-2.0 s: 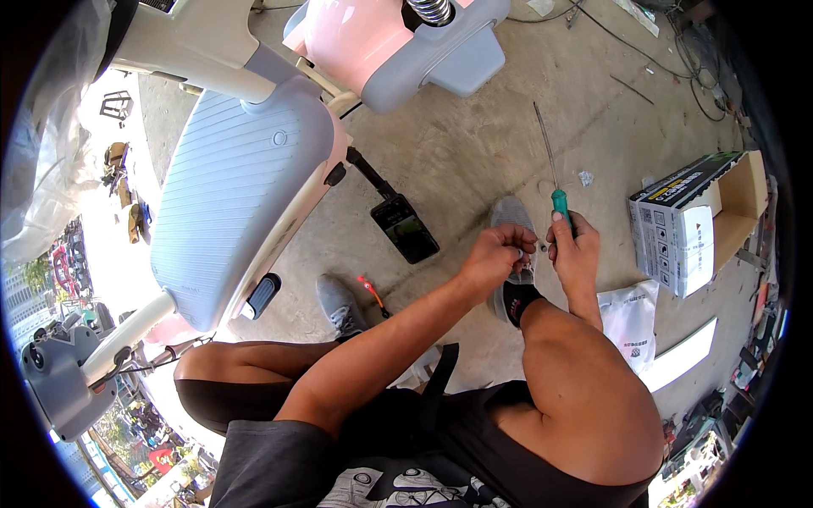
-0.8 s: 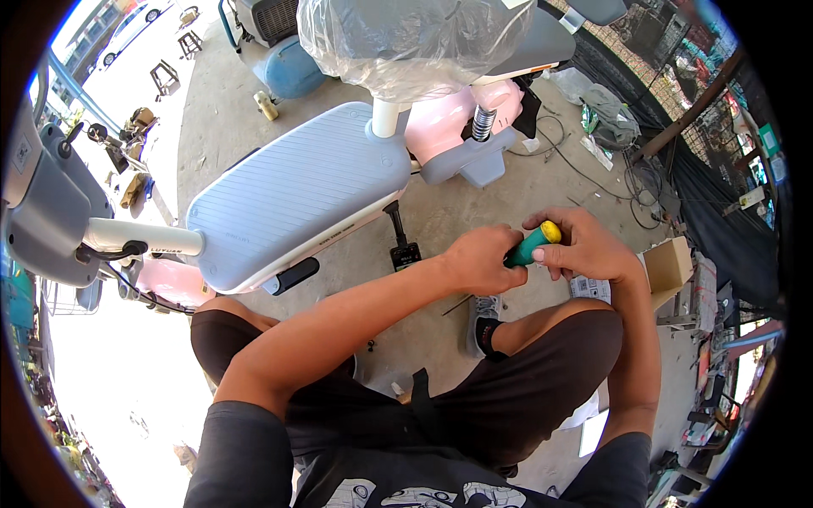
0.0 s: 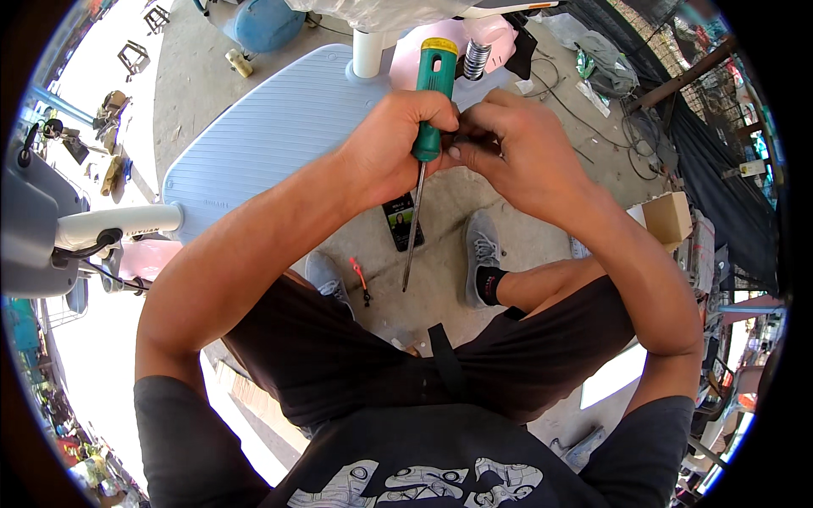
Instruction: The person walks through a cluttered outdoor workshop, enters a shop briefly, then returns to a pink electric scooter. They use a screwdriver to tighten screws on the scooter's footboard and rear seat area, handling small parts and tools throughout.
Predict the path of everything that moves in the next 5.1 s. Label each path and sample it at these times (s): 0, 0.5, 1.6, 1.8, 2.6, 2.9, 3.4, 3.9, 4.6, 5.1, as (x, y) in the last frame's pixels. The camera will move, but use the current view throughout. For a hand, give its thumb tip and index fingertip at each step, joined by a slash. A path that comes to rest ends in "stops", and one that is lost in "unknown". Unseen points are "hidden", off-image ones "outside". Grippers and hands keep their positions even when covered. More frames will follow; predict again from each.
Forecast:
green screwdriver with yellow cap: (427, 142) (416, 143) (426, 202) (493, 197) outside outside outside outside outside outside
small metal screw: hidden (451, 145) hidden hidden hidden hidden hidden (409, 20) (401, 48) hidden
left hand: (447, 116)/(454, 116) (440, 133)/(452, 132) (432, 211)/(430, 203) (501, 206)/(492, 193) outside outside outside outside outside outside
right hand: (464, 151)/(470, 135) (465, 156)/(474, 141) (500, 202)/(499, 207) (484, 210)/(490, 220) (677, 124)/(678, 137) (678, 19)/(676, 26) outside (411, 17)/(410, 22) (404, 46)/(403, 48) (410, 46)/(404, 48)

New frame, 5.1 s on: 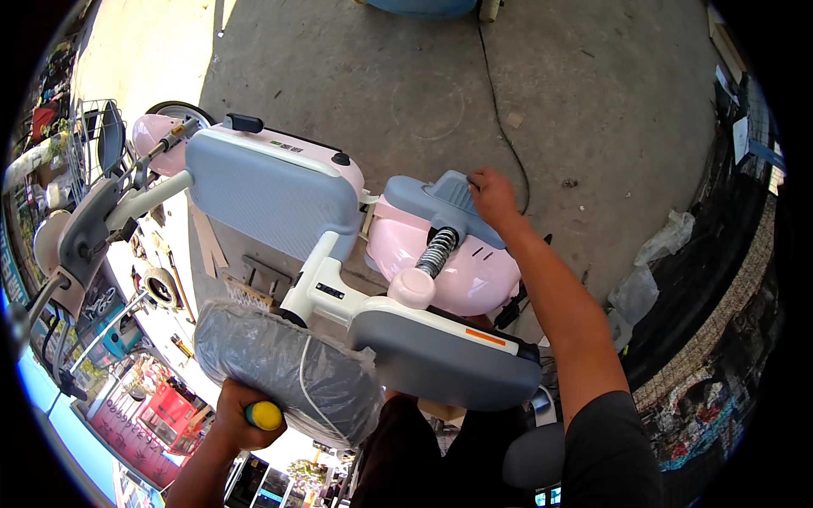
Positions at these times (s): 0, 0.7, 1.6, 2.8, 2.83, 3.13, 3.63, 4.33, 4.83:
green screwdriver with yellow cap: (260, 415) (261, 410) (265, 408) (265, 411) (265, 410) (268, 408) (283, 380) (347, 443) (355, 464)
left hand: (283, 416)/(263, 421) (282, 413)/(262, 419) (287, 413)/(270, 416) (284, 412)/(268, 417) (284, 412)/(268, 417) (283, 413)/(268, 414) (292, 397)/(280, 390) (342, 445)/(331, 434) (341, 470)/(344, 461)
right hand: (472, 187)/(471, 179) (483, 193)/(473, 178) (488, 199)/(475, 178) (482, 193)/(472, 180) (481, 192)/(471, 180) (478, 195)/(469, 184) (538, 230)/(539, 204) (349, 494)/(359, 471) (370, 471)/(375, 458)

